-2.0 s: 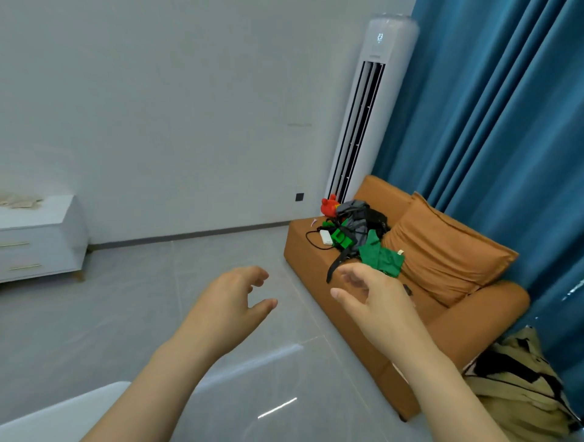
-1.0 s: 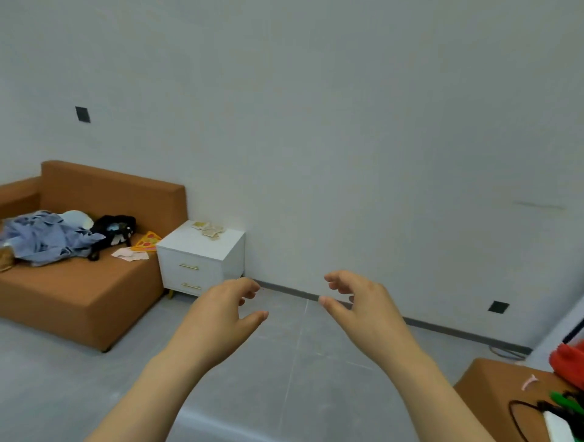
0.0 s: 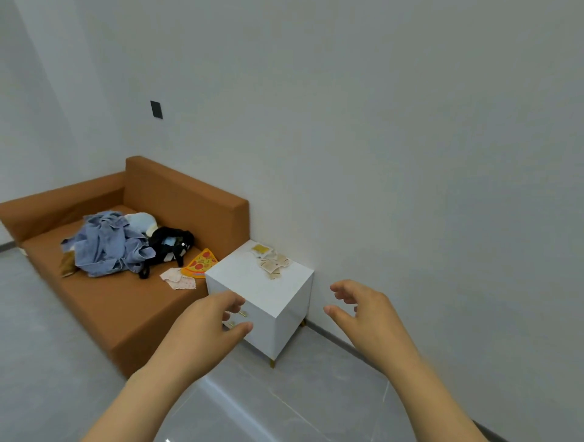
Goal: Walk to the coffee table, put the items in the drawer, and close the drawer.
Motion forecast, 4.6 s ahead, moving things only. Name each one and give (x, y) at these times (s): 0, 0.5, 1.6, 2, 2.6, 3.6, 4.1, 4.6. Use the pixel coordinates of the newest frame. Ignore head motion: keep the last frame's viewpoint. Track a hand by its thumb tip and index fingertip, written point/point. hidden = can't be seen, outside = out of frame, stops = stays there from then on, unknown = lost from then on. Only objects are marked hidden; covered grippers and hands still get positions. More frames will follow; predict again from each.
bunch of yellow and white snack packets: (265, 252) (265, 252) (265, 252) (265, 252) (266, 252) (266, 255) (260, 248) (255, 213)
bunch of beige snack packets: (272, 266) (272, 266) (272, 266) (272, 266) (269, 266) (268, 266) (276, 260) (279, 223)
left hand: (253, 323)/(248, 297) (234, 237)/(233, 229) (247, 229)/(244, 228) (258, 245)/(253, 240) (265, 254)/(257, 245) (266, 256)/(261, 253) (260, 249)/(256, 248) (254, 215)/(252, 212)
right hand: (326, 303)/(329, 282) (285, 237)/(289, 229) (273, 241)/(286, 241) (268, 258)/(283, 253) (263, 268)/(281, 262) (265, 269)/(271, 267) (274, 262)/(278, 260) (276, 226)/(279, 223)

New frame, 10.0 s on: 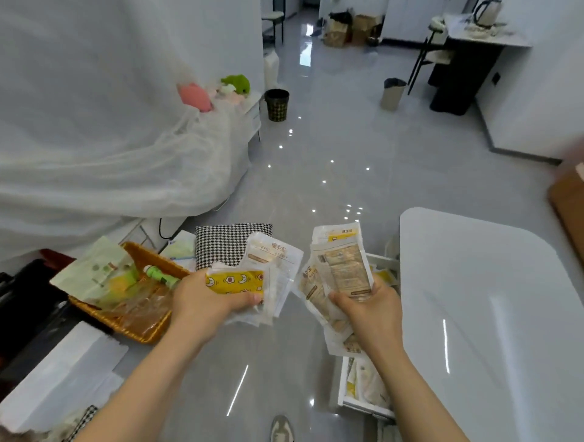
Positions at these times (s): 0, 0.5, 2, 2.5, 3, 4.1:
bunch of yellow and white snack packets: (255, 278) (286, 202) (413, 224) (392, 229) (375, 263) (376, 264)
bunch of beige snack packets: (338, 278) (353, 231) (432, 284) (397, 268) (378, 292) (378, 290)
white coffee table drawer: (370, 337) (370, 337) (370, 337) (370, 337) (370, 337) (376, 312)
left hand: (262, 296)/(245, 285) (288, 214)/(280, 202) (404, 227)/(409, 221) (386, 230)/(391, 226) (370, 264)/(376, 261) (385, 267)/(406, 263)
right hand: (331, 293)/(341, 280) (348, 239)/(358, 232) (421, 284)/(432, 285) (388, 268)/(393, 270) (371, 293)/(377, 295) (366, 289)/(396, 297)

